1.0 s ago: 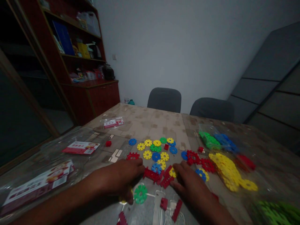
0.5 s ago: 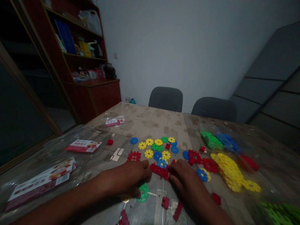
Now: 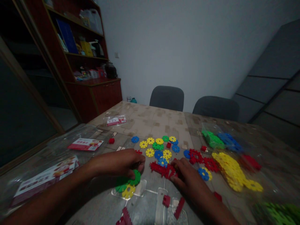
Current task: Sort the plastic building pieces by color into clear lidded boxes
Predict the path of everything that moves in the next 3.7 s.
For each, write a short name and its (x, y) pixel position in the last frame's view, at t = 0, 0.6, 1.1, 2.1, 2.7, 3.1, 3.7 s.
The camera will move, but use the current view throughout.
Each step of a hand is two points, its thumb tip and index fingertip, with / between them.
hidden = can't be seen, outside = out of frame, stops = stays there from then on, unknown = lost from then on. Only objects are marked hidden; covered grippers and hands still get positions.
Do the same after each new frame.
green flower disc: (135, 178) (125, 200) (126, 200) (135, 181) (123, 180) (121, 183) (120, 185)
yellow flower disc: (128, 191) (132, 188) hidden hidden (135, 172) stops
left hand: (130, 179)/(137, 176) (121, 193)/(133, 186) (124, 190)/(135, 186) (129, 179)/(137, 178) (123, 171)/(134, 171) (111, 181)/(128, 176) (113, 190)/(126, 181)
right hand: (174, 177)/(170, 168) (177, 175)/(174, 164) (177, 175)/(175, 167) (167, 166)/(164, 163) (168, 162)/(165, 163) (161, 151)/(155, 152) (159, 152)/(155, 148)

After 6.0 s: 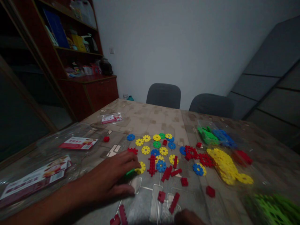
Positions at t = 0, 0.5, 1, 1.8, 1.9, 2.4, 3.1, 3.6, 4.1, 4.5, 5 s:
red square lattice piece: (119, 218) (148, 190) (148, 187) (149, 185) (149, 184) (148, 162) (149, 161) (151, 163) (151, 166) (155, 165) (159, 175)
small red cube: (161, 197) (161, 197) (165, 194) (169, 189) (170, 188) (167, 178) (165, 165) (163, 178) (161, 180) hidden hidden
red toothed bar: (152, 165) (154, 160) (154, 159) (152, 160) (153, 161) hidden hidden hidden hidden hidden hidden
left hand: (132, 192)/(141, 177) (149, 189)/(148, 186) (140, 170)/(142, 174) (147, 196)/(153, 180) (145, 193)/(153, 180) (146, 169)/(157, 152) (144, 170)/(157, 148) (146, 168)/(160, 151) (145, 173)/(160, 157) (149, 177)/(159, 150) (151, 190)/(163, 155)

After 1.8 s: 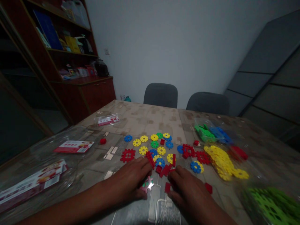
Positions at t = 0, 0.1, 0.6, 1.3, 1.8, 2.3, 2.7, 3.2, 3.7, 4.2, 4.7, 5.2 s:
red square lattice piece: (147, 186) (147, 184) (145, 162) (146, 161) (148, 163) (148, 166) (152, 165) (156, 175) (218, 138) (248, 148) (245, 151) hidden
small red cube: (167, 188) (168, 187) (165, 177) (162, 165) (161, 178) (159, 179) hidden hidden hidden hidden hidden hidden
red toothed bar: (150, 160) (150, 161) hidden hidden hidden hidden hidden hidden hidden hidden (150, 167) (150, 167)
left hand: (145, 197)/(151, 180) (143, 194)/(151, 180) (143, 169)/(154, 152) (142, 171)/(154, 148) (144, 169)/(157, 151) (143, 174)/(157, 157) (146, 177)/(156, 149) (149, 191)/(160, 154) (146, 172)/(158, 154) (144, 173)/(156, 162) (142, 165)/(153, 158) (134, 154)/(142, 146)
right hand: (174, 195)/(169, 186) (174, 193)/(169, 187) (166, 192)/(159, 186) (161, 170)/(156, 163) (162, 182)/(160, 178) (163, 187)/(160, 177) (158, 174)/(159, 173) (154, 168)/(155, 173) (211, 138)/(213, 142) (239, 145)/(246, 150) unknown

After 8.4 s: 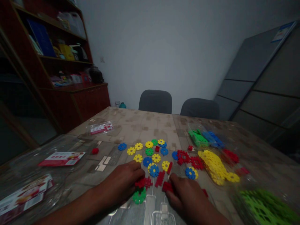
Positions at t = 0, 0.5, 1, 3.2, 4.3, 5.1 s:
red square lattice piece: (142, 183) (141, 180) (143, 176) hidden hidden hidden
red toothed bar: (167, 187) (232, 155) hidden hidden hidden hidden
red toothed bar: (146, 182) (151, 181) (155, 180) hidden hidden hidden
small red cube: (167, 187) (233, 151) hidden hidden hidden hidden
left hand: (136, 182)/(141, 184) (141, 181)/(144, 182) (143, 182)/(148, 177) (140, 180)/(148, 168) (138, 178)/(146, 170) (112, 166)/(120, 154)
right hand: (171, 192)/(170, 188) (233, 153)/(236, 157) (236, 156)/(234, 158) (253, 162)/(247, 160) (244, 159)/(238, 159) unknown

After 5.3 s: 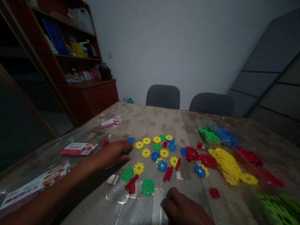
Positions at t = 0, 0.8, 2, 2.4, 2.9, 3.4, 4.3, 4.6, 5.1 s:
green flower disc: (148, 187) (148, 187) (148, 187) (148, 187) (148, 187) (148, 187) (148, 194) (149, 192) (155, 188)
green flower disc: (128, 174) (128, 174) (129, 176) (130, 177) (133, 168) (131, 175) (137, 169) (138, 168) (143, 171)
green flower disc: (162, 137) hidden (159, 157) (164, 165) (163, 162) (159, 170) hidden hidden hidden
blue flower disc: (131, 141) (135, 152) (132, 151) stops
left hand: (128, 157)/(133, 149) (136, 161)/(144, 149) unknown
right hand: (170, 215)/(163, 210) (153, 145)/(154, 141) (162, 158)/(159, 154) (169, 167)/(168, 169) (166, 162)/(163, 165) (164, 174)/(159, 174) (154, 198)/(144, 186) (156, 195)/(146, 183) (163, 192)/(156, 189)

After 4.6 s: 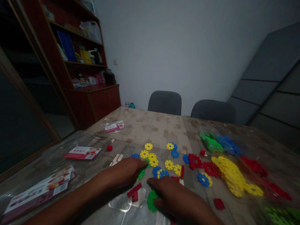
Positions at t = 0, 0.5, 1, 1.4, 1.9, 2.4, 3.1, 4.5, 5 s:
green flower disc: (152, 201) (158, 196) (152, 181) (154, 180) (154, 179) (171, 164) outside hidden hidden
green flower disc: (141, 174) (145, 178) (145, 177) (148, 179) (151, 178) (172, 164) outside hidden hidden
green flower disc: hidden hidden hidden hidden (153, 179) (172, 164) outside hidden hidden
left hand: (142, 172)/(148, 172) (141, 175)/(142, 175) (137, 179)/(140, 172) (139, 181)/(144, 173) (141, 176)/(142, 176) (145, 167)/(146, 168) (146, 170)/(147, 171) (141, 168)/(143, 168) (141, 173)/(145, 172)
right hand: (159, 204)/(149, 190) (166, 201)/(159, 197) (157, 186)/(151, 178) (158, 186)/(152, 175) (157, 185)/(153, 180) (173, 168)/(166, 158) outside (190, 156)/(191, 151) (179, 172)/(177, 161)

